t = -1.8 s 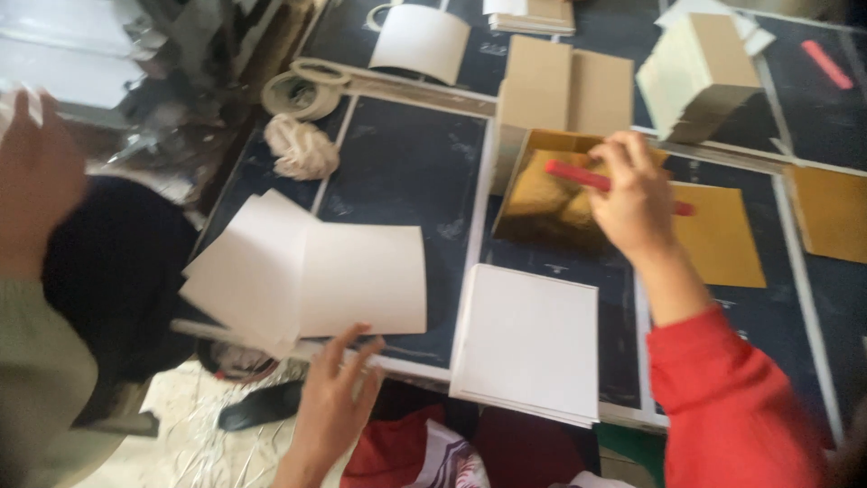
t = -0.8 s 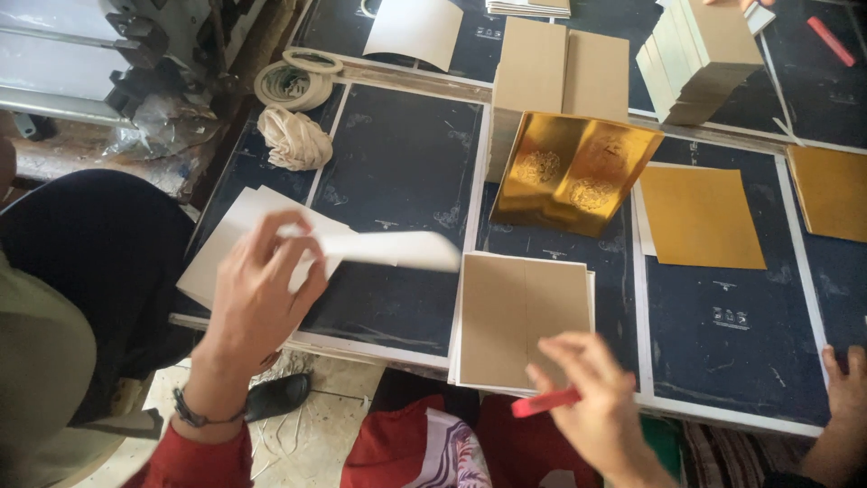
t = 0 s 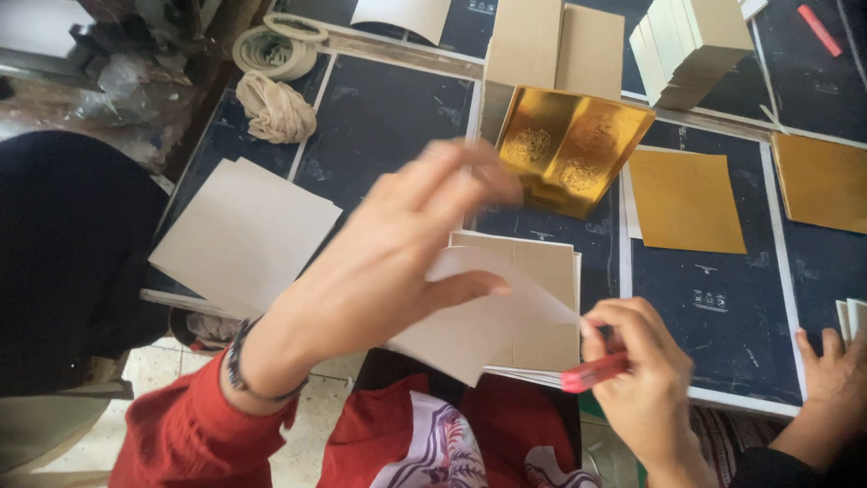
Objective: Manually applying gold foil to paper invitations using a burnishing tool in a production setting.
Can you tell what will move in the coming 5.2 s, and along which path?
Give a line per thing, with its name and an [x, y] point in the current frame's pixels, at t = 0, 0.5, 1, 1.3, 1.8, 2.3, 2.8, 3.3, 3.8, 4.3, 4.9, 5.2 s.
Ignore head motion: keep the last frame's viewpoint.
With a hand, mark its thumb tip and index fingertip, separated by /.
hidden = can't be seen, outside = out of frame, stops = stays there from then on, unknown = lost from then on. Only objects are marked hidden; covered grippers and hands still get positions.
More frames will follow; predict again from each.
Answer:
red burnishing stick: [599, 370] [649, 368] [630, 365] [628, 362] [615, 350] [609, 352] [598, 337] [628, 313] [526, 275] [474, 326] [583, 273] [585, 309]
white paper sheet: [467, 309] [535, 298] [525, 301] [521, 301] stops
left hand: [495, 282]/[487, 218] [453, 333]/[449, 335] [449, 333]/[447, 333] [448, 333]/[444, 333] [443, 335]/[439, 333] [441, 336]/[438, 334] [456, 353]/[448, 323] [511, 401]/[518, 363] [496, 402]/[520, 378] [496, 397]/[514, 383] [460, 325]/[443, 276] [468, 328]/[450, 274]
right hand: [595, 326]/[593, 326] [606, 349]/[608, 348] [591, 350]/[592, 351] [589, 349]/[590, 349] [579, 343]/[582, 345] [574, 344]/[578, 348] [573, 350]/[577, 343] [622, 329]/[624, 293] [532, 290]/[520, 274] [456, 307]/[461, 306] [574, 280]/[570, 266] [553, 290]/[567, 300]

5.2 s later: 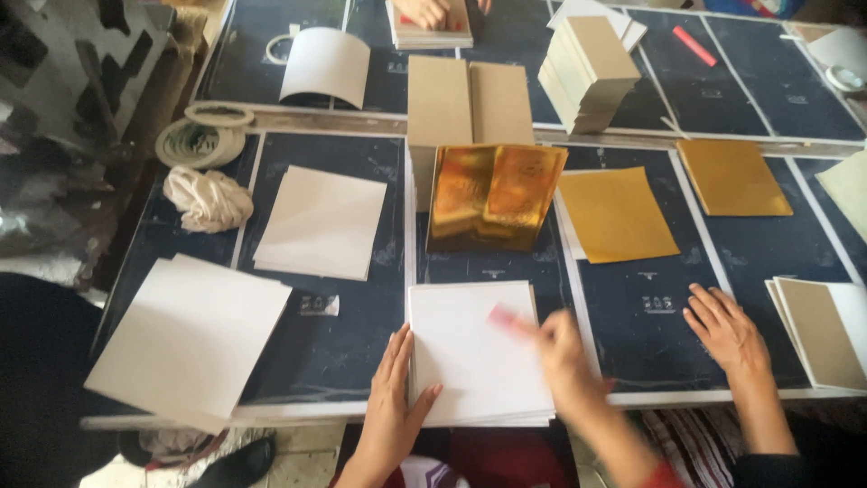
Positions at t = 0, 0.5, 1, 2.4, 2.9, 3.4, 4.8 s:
red burnishing stick: [545, 344] [521, 181] [508, 183] [527, 420] [375, 390] [453, 323] [598, 382]
gold foil cover with cardboard backing: [493, 197] [493, 197] [489, 199] [481, 349] [484, 356] [484, 356] hidden
white paper sheet: [321, 222] [321, 222] [321, 222] [273, 191] [285, 327] [222, 249] [489, 346]
left hand: [437, 386]/[409, 334] [426, 377]/[408, 333] [423, 374]/[408, 334] [242, 199]/[241, 202] [299, 363]/[305, 365] [132, 308]/[106, 297] [432, 405]/[424, 404]
right hand: [511, 332]/[527, 338] [506, 186]/[508, 147] [500, 180]/[491, 149] [495, 424]/[495, 389] [355, 389]/[333, 376] [417, 316]/[400, 330] [567, 385]/[568, 385]

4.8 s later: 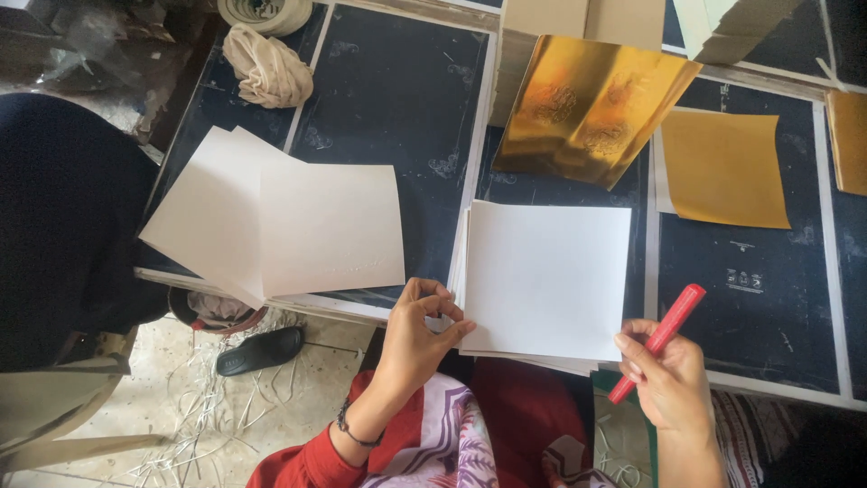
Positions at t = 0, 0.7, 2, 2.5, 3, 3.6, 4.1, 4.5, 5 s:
red burnishing stick: [657, 343] [642, 341] [622, 331] [582, 283] [530, 225] [534, 335] [582, 300] [639, 108] [609, 280]
gold foil cover with cardboard backing: [592, 111] [592, 111] [592, 111] [592, 111] [592, 111] [592, 111] [592, 111] [577, 111] [574, 218]
left hand: [473, 326]/[465, 323] [468, 326]/[459, 321] [484, 369]/[476, 343] [515, 398]/[538, 366] [517, 376]/[543, 355] [519, 405]/[528, 374] [480, 355]/[475, 286] [482, 357]/[471, 288] [231, 277]/[250, 233]
right hand: [620, 339]/[620, 339] [606, 339]/[609, 336] [606, 342]/[613, 321] [556, 275]/[566, 280] [509, 222]/[521, 229] [506, 295]/[539, 322] [572, 303]/[574, 302] [603, 127]/[648, 49] [634, 237]/[634, 254]

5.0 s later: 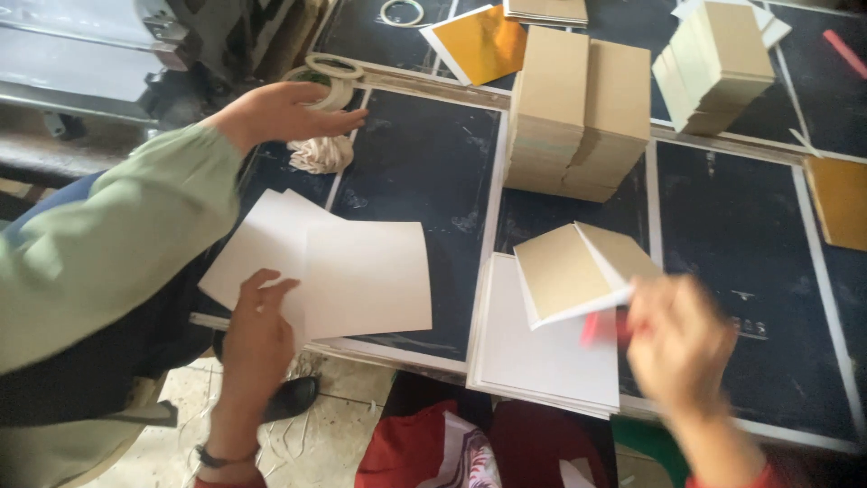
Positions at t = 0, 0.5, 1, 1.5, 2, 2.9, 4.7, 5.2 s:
red burnishing stick: [620, 327] [584, 432] [647, 382] [709, 405] [683, 402] [655, 393] [533, 339] [601, 274]
white paper sheet: [366, 278] [365, 268] [499, 317] [586, 310] [568, 328] [552, 328] stops
gold foil cover with cardboard backing: [585, 271] [556, 329] [584, 359] hidden hidden hidden hidden hidden
left hand: [277, 323]/[298, 283] [308, 260]/[312, 251] [493, 263]/[483, 256] [521, 272]/[500, 229] [493, 356]/[488, 352] [486, 355]/[481, 352] [536, 416]/[557, 400] [545, 415]/[568, 387]
right hand: [639, 288]/[641, 303] [562, 402]/[559, 387] [608, 356]/[631, 334] [660, 383]/[661, 382] [640, 393]/[639, 391] [617, 384]/[620, 388] [532, 336]/[510, 328] [599, 284]/[570, 268]

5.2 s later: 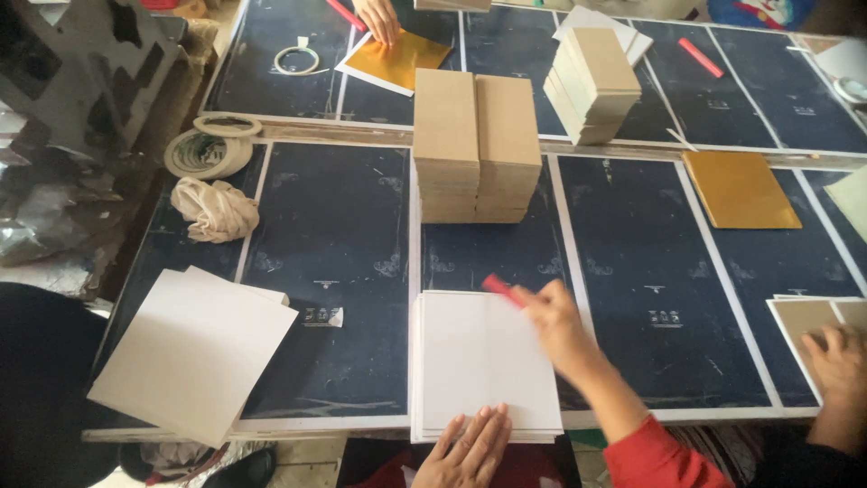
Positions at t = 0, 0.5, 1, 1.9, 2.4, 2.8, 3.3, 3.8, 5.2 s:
red burnishing stick: [522, 301] [535, 347] [512, 403] [551, 236] [651, 365] [720, 411] [674, 401] [631, 357] [542, 349]
stack of gold foil covers: hidden hidden hidden [304, 135] [330, 176] [322, 166] [314, 227] [475, 225] [468, 226]
left hand: [491, 460]/[509, 424] outside/[505, 429] outside/[502, 434] [369, 326]/[350, 299] [308, 180]/[299, 204] [313, 194]/[302, 191] [273, 243]/[248, 234] [427, 221]/[426, 196] [409, 390]/[412, 348]
right hand: [521, 312]/[493, 300] [527, 348]/[512, 340] [508, 386]/[490, 375] [521, 229]/[518, 217] [624, 374]/[608, 347] [685, 422]/[667, 395] [647, 413]/[633, 385] [599, 350]/[588, 324] [546, 329]/[523, 317]

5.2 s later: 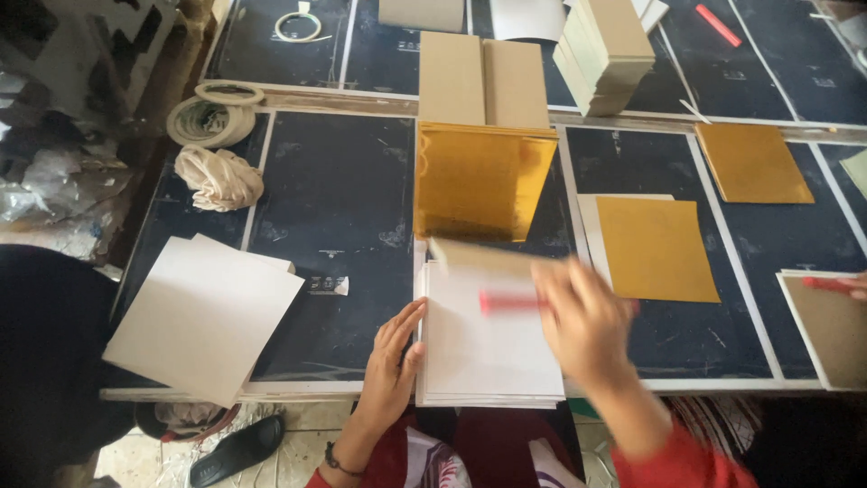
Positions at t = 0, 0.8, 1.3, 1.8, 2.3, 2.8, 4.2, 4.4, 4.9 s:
red burnishing stick: [553, 304] [518, 159] [581, 146] [538, 186] [543, 182] [559, 399] [605, 380] [611, 376] [625, 358]
stack of gold foil covers: [482, 183] [476, 189] [498, 161] [490, 197] [483, 182] stops
gold foil cover with cardboard backing: [499, 260] [485, 217] [484, 217] [482, 217] [481, 216] [489, 325] [465, 400] stops
white paper sheet: hidden [315, 273] [315, 273] [315, 273] [315, 273] [312, 277] [515, 314] [508, 315] [501, 321]
left hand: [422, 344]/[424, 305] [451, 207]/[421, 181] [469, 160]/[471, 129] [468, 183]/[499, 130] [377, 207]/[377, 175] [298, 327]/[307, 309] [445, 275]/[433, 286] [437, 281]/[427, 292] [436, 362]/[425, 361]
right hand: [557, 285]/[535, 273] [511, 167]/[509, 148] [546, 184]/[562, 162] [539, 188]/[530, 153] [522, 194]/[526, 175] [546, 368]/[527, 352] [568, 376]/[573, 375] [564, 370]/[572, 372] [580, 358]/[583, 357]

